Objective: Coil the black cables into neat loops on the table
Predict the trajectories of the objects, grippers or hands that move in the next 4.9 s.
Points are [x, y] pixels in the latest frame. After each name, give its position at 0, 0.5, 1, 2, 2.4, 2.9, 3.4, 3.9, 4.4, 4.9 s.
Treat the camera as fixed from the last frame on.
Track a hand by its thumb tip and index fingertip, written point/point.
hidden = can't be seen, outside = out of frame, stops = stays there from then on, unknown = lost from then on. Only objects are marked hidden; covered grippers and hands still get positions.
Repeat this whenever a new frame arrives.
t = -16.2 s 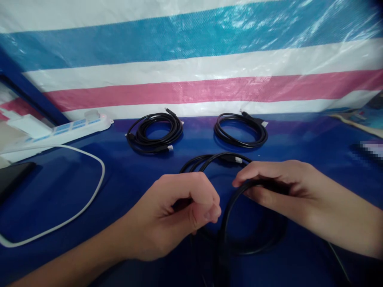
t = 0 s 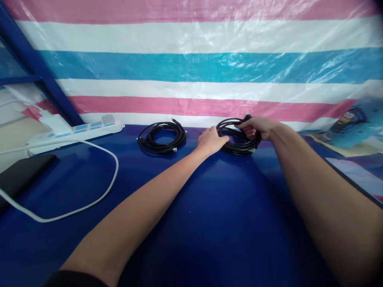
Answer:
black cable: [162, 135] [162, 135] [162, 135] [162, 135] [168, 134] [167, 142] [168, 132] [173, 131] [186, 139] [195, 147]
black cable: [163, 140] [163, 140] [163, 140] [163, 140] [172, 139] [172, 146] [173, 138] [177, 135] [176, 127] [170, 137]
left hand: [229, 135]/[225, 130] [229, 135]/[222, 130] [227, 134]/[221, 126] [199, 151]/[201, 140] [178, 149]/[170, 145] [185, 157]/[177, 156] [179, 145]/[175, 140] [181, 146]/[173, 149] [183, 142]/[184, 144] [168, 143]/[165, 142]
right hand: [235, 123]/[235, 127] [229, 131]/[232, 127] [233, 127]/[239, 120] [197, 164]/[180, 146] [193, 160]/[196, 159] [193, 159]/[196, 159] [192, 154]/[193, 153] [196, 151]/[192, 147] [204, 152]/[189, 147] [209, 127]/[202, 127]

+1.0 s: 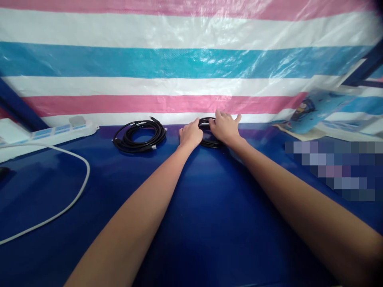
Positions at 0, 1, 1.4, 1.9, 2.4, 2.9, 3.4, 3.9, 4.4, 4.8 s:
black cable: [139, 134] [139, 134] [141, 132] [139, 140] [140, 130] [145, 128] [158, 136] [168, 144] [173, 130] hidden
black cable: [141, 140] [141, 140] [146, 137] [145, 144] [147, 136] [150, 132] [147, 124] [146, 135] [138, 120] [138, 120]
left hand: [204, 128]/[199, 121] [176, 147]/[178, 136] [155, 146]/[148, 143] [162, 154]/[156, 154] [155, 143]/[151, 138] [156, 144]/[150, 147] [156, 139]/[160, 141] [145, 142]/[143, 141] [153, 129]/[157, 132] unknown
right hand: [209, 121]/[215, 115] [173, 159]/[154, 143] [170, 157]/[173, 155] [171, 155]/[174, 155] [169, 150]/[171, 149] [172, 147]/[169, 143] [182, 147]/[166, 144] [184, 123]/[178, 123] [191, 129]/[187, 124] unknown

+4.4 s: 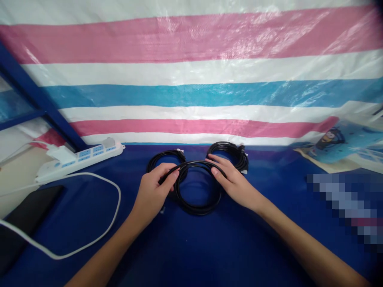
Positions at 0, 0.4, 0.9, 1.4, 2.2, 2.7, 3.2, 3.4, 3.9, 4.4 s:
black cable: [197, 187] [200, 107] [252, 104] hidden hidden hidden [219, 89] [242, 103] [227, 95] [225, 88]
left hand: [177, 174]/[179, 172] [151, 47]/[147, 48] [201, 34]/[210, 54] [267, 76]/[258, 96] [243, 60]/[231, 116] [257, 70]/[258, 82] unknown
right hand: [209, 171]/[204, 162] [235, 89]/[211, 92] [293, 30]/[270, 52] [239, 125]/[226, 65] [251, 81]/[236, 69] unknown

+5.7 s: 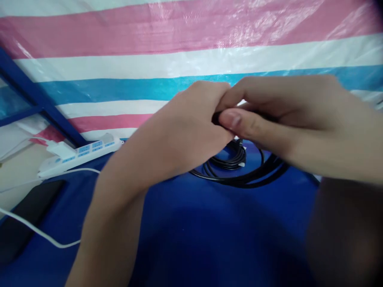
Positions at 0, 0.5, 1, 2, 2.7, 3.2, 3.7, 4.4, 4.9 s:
black cable: [242, 151] [244, 113] hidden [206, 63] [219, 141] [204, 87] [220, 140] [198, 91] [248, 45]
left hand: [230, 131]/[232, 134] [225, 94]/[226, 109] unknown

